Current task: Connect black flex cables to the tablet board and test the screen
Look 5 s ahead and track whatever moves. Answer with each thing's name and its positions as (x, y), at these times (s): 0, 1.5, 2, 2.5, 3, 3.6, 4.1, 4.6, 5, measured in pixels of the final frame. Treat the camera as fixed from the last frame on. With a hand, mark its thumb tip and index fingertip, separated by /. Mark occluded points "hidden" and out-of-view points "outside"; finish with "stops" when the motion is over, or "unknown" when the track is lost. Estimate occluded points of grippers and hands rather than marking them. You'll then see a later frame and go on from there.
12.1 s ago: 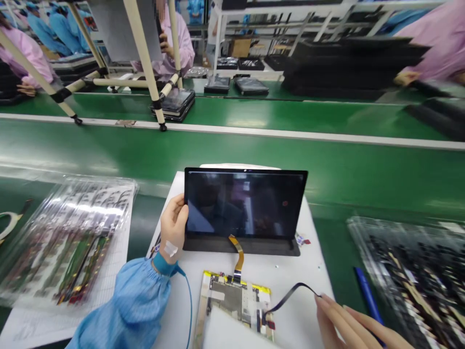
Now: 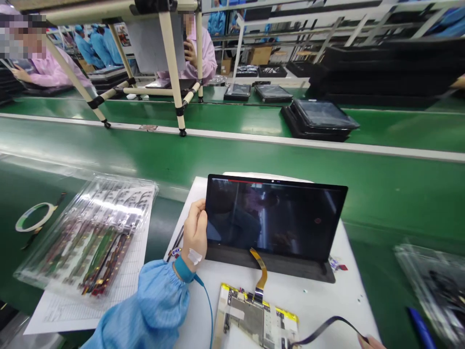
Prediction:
black flex cable: hidden hidden hidden (304, 327) (322, 328) (322, 328) (322, 328) (304, 313) (307, 313)
white foam block: (243, 341) hidden hidden hidden outside (197, 300) (191, 301) stops
left hand: (204, 209)/(211, 201) (202, 208)/(209, 202) (201, 207)/(208, 202) (200, 205)/(204, 199) outside (173, 315)/(183, 290) outside outside outside

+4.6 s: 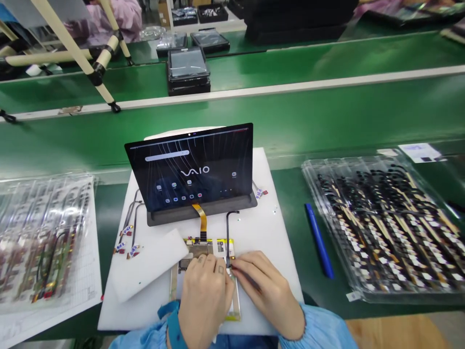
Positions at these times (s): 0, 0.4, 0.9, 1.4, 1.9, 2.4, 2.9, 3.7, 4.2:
black flex cable: (227, 235) (231, 234) (231, 235) (229, 234) (227, 235) (226, 236) (224, 239) (215, 244) (225, 236)
white foam block: (150, 265) (150, 265) (150, 265) (150, 265) (150, 265) (150, 265) (149, 264) (193, 301) (221, 292)
left hand: (216, 267)/(224, 274) (211, 276)/(218, 271) (210, 279)/(220, 266) (214, 284)/(225, 270) (212, 284)/(225, 269) (218, 287)/(224, 266) (201, 290)/(204, 262) (172, 312)/(179, 271) (210, 310)/(216, 268)
right hand: (239, 267)/(231, 264) (241, 270)/(234, 266) (240, 271)/(230, 265) (239, 270)/(229, 265) (239, 270)/(227, 265) (239, 268)/(226, 265) (239, 269)/(227, 263) (227, 213)/(216, 200) (242, 214)/(237, 214)

